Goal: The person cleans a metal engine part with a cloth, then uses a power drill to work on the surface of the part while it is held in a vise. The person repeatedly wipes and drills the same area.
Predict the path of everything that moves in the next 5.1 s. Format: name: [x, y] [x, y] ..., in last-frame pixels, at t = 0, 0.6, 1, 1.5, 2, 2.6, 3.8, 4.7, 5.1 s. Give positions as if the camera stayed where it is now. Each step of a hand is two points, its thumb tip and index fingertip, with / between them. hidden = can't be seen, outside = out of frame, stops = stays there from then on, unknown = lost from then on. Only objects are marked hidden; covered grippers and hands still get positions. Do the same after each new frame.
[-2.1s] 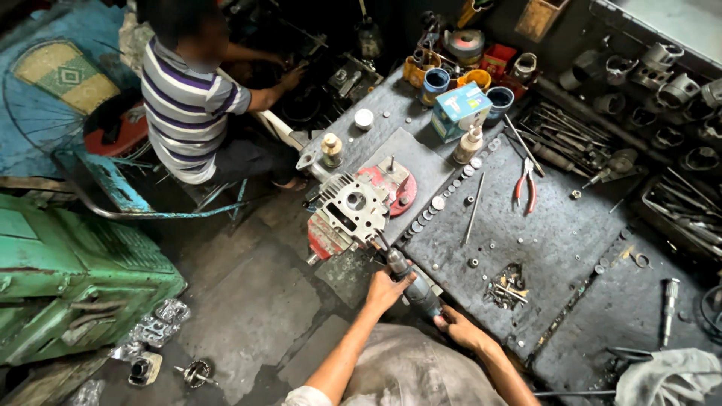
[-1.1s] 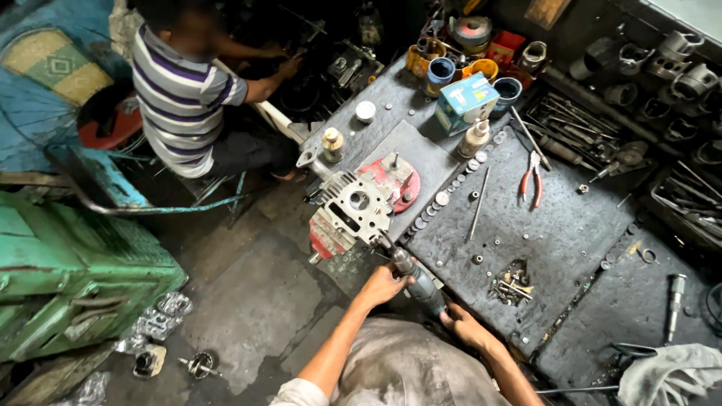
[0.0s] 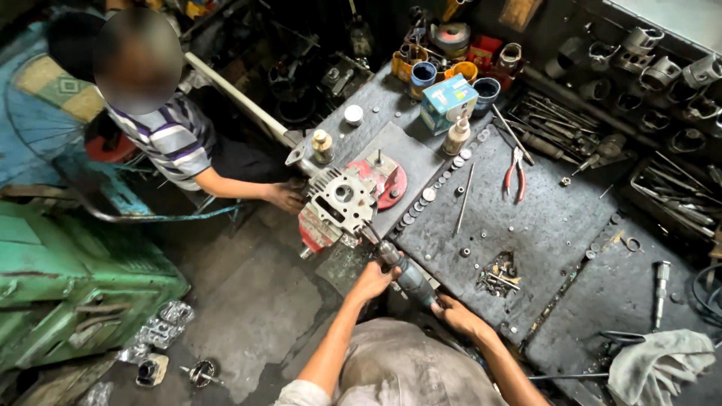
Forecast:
dark gray corded power drill: [413, 282] [416, 287] [414, 286] [400, 271] [405, 278] stops
left hand: [403, 271]/[401, 257] [409, 274]/[404, 260] [407, 270]/[402, 258] [388, 266]/[385, 254] [392, 269]/[391, 260] [399, 269]/[397, 255] stops
right hand: [430, 306]/[437, 295] [430, 307]/[433, 295] [429, 304]/[433, 297] [416, 292]/[424, 287] [416, 296]/[423, 290] [428, 305]/[433, 297] stops

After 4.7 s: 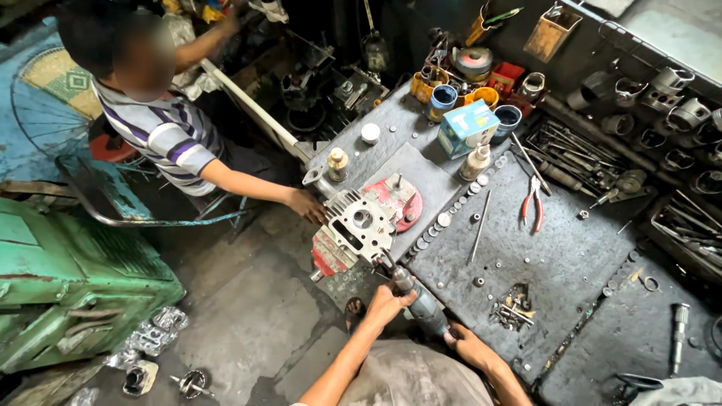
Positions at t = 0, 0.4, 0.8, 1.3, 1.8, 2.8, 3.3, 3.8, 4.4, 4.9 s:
dark gray corded power drill: [423, 306] [421, 309] [426, 313] [433, 328] [425, 314] [427, 317] [425, 314] stops
left hand: [416, 296]/[414, 283] [419, 298]/[415, 284] [422, 295]/[413, 286] [421, 309]/[419, 302] [416, 294]/[411, 296] [424, 297]/[418, 294] [425, 298]/[420, 293] stops
right hand: [442, 334]/[445, 320] [442, 337]/[443, 324] [447, 327]/[444, 303] [406, 386]/[369, 339] [440, 340]/[418, 300] [449, 317]/[449, 305] [447, 340]/[446, 344] [444, 337]/[445, 333] [441, 335]/[437, 337] [444, 333]/[439, 335]

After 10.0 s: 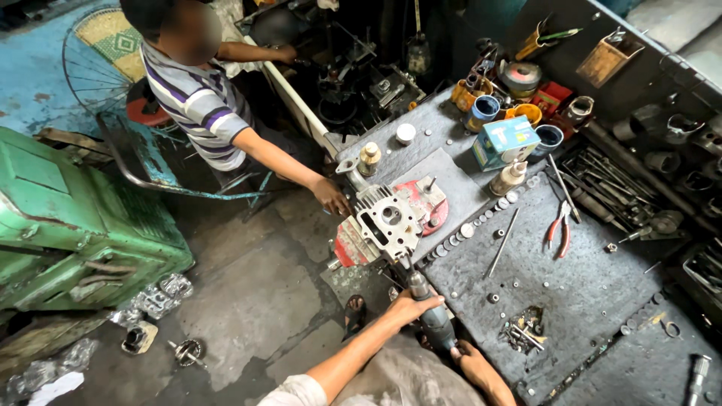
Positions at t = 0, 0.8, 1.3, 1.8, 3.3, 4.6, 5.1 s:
right hand: [448, 347]/[451, 339] [446, 346]/[446, 341] [446, 346]/[447, 340] [445, 345]/[449, 335] [449, 331]/[461, 326] [440, 347]/[440, 341] [438, 346]/[434, 335]

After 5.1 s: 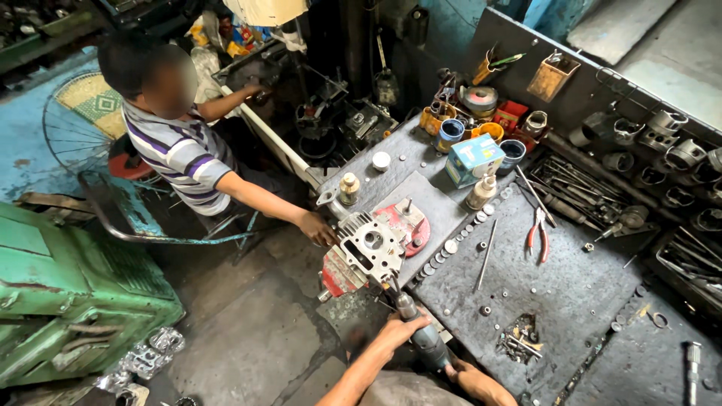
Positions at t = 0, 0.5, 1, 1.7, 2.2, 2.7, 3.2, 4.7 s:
right hand: [439, 366]/[435, 355] [437, 364]/[432, 353] [439, 365]/[435, 354] [434, 367]/[433, 353] [432, 369]/[450, 349] [436, 361]/[442, 351] [439, 361]/[440, 356] [441, 362]/[438, 357]

